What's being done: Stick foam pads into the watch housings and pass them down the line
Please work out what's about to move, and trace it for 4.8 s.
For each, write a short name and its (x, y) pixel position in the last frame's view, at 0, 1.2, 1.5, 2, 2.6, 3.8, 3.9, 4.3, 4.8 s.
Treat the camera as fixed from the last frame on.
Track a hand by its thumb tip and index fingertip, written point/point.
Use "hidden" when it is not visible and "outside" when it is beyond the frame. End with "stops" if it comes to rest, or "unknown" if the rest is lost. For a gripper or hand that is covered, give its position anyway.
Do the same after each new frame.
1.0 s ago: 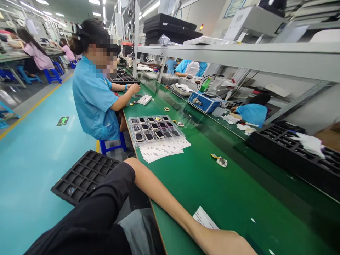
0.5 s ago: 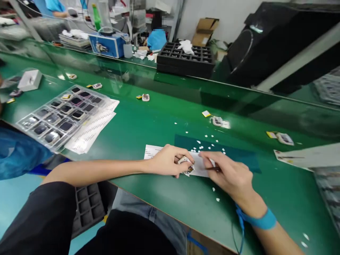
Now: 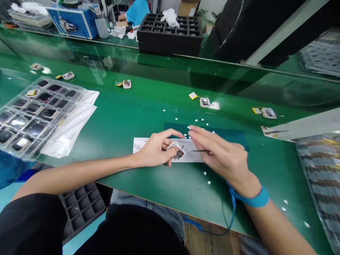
white watch housing with battery: (177, 151) (177, 150) (179, 152) (187, 150) (175, 138) (177, 139) (179, 140) (183, 146) (182, 146)
metal tweezers: (203, 151) (205, 156) (206, 158) (221, 135) (210, 134) (216, 130) (222, 134) (225, 139) (221, 140)
left hand: (180, 152)/(184, 141) (181, 150)/(182, 147) (182, 151)/(183, 150) (192, 153)/(193, 147) (183, 137)/(175, 141) (182, 140)/(186, 134) (183, 145)/(189, 136) (184, 155)/(194, 141) (183, 156)/(193, 142)
right hand: (205, 141)/(188, 130) (197, 152)/(182, 146) (188, 149)/(179, 146) (204, 135)/(192, 146) (203, 126)/(193, 141) (222, 125)/(212, 131) (218, 127)/(206, 138) (208, 134)/(198, 143) (204, 135)/(196, 142)

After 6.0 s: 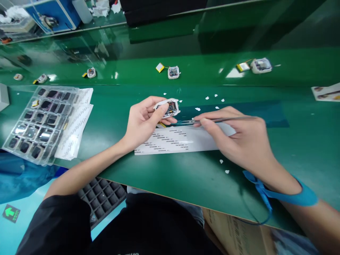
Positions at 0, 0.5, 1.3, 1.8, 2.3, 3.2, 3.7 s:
white watch housing with battery: (168, 108) (178, 128) (158, 94) (166, 106) (166, 113) (168, 111) (108, 71)
metal tweezers: (218, 120) (212, 122) (237, 131) (209, 152) (201, 155) (206, 146) (302, 77)
left hand: (176, 103)/(171, 105) (180, 128)/(176, 129) (161, 95)/(167, 105) (172, 110)/(165, 112) (173, 116)/(157, 120) (176, 117)/(169, 111) (135, 84)/(132, 74)
right hand: (204, 119)/(195, 127) (194, 124)/(184, 126) (216, 119)/(213, 107) (201, 141)/(188, 134) (194, 148)/(179, 138) (194, 136)/(186, 122) (267, 78)/(249, 95)

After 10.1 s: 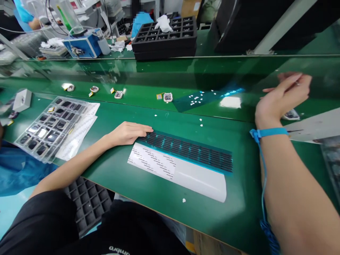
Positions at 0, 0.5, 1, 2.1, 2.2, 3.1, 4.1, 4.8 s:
white watch housing with battery: (119, 94) (119, 94) (115, 96) (119, 118) stops
white watch housing with battery: (168, 97) (168, 97) (168, 97) (157, 97) (157, 102) (163, 183) (177, 154) (175, 156)
metal tweezers: (287, 86) (278, 86) (268, 86) (207, 165) (211, 159) (198, 146) (211, 155) (187, 160)
blue sheet of black foam strips: (186, 150) (181, 144) stops
left hand: (142, 134)/(146, 138) (141, 123)/(144, 121) (119, 100)/(115, 95) (161, 99)/(159, 94) unknown

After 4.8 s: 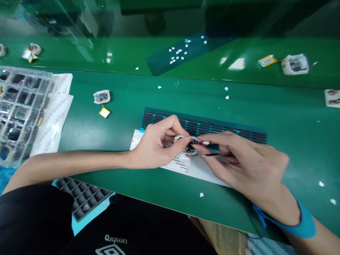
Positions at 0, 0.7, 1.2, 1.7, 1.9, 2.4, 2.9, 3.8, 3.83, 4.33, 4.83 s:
white watch housing with battery: (187, 145) (186, 141) (184, 144) (187, 141) (187, 141) (187, 146) (189, 150) (188, 147) (189, 147) (188, 150) (193, 150)
metal tweezers: (211, 154) (224, 153) (215, 162) (212, 156) (210, 163) (214, 162) (232, 142) (244, 162) (237, 154) (224, 150) (243, 141)
left hand: (202, 144)/(181, 139) (191, 139)/(194, 137) (187, 141)/(198, 142) (189, 142)/(192, 134) (189, 143)/(187, 134) (192, 145)/(177, 140) (196, 151)/(186, 145) (191, 146)/(185, 145) (191, 146)/(186, 145) (191, 149)/(186, 148) (199, 155)/(195, 149)
right hand: (196, 144)/(197, 142) (205, 139)/(197, 141) (217, 141)/(194, 137) (216, 141)/(196, 129) (210, 147)/(199, 132) (202, 143)/(183, 132) (195, 141)/(191, 144) (208, 142)/(197, 134) (205, 142)/(195, 135) (195, 144)/(191, 147) (204, 140)/(203, 135)

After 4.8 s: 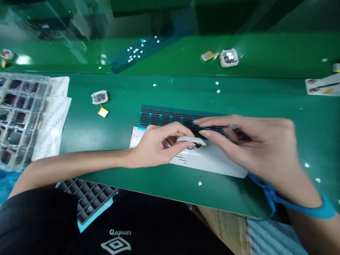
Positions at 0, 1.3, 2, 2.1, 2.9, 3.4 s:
white watch housing with battery: (190, 142) hidden (187, 159) (186, 158) (192, 145) (191, 143)
metal tweezers: (234, 130) (248, 119) (231, 125) (245, 121) (263, 130) (257, 127)
left hand: (196, 146)/(192, 140) (183, 163)/(180, 163) (182, 158)/(180, 158) (181, 156)/(182, 155) (195, 160)/(208, 137) (197, 158)/(206, 133)
right hand: (200, 132)/(199, 127) (239, 113)/(212, 124) (212, 126)/(208, 137) (224, 119)/(214, 131) (232, 121)/(214, 142) (233, 121)/(212, 135)

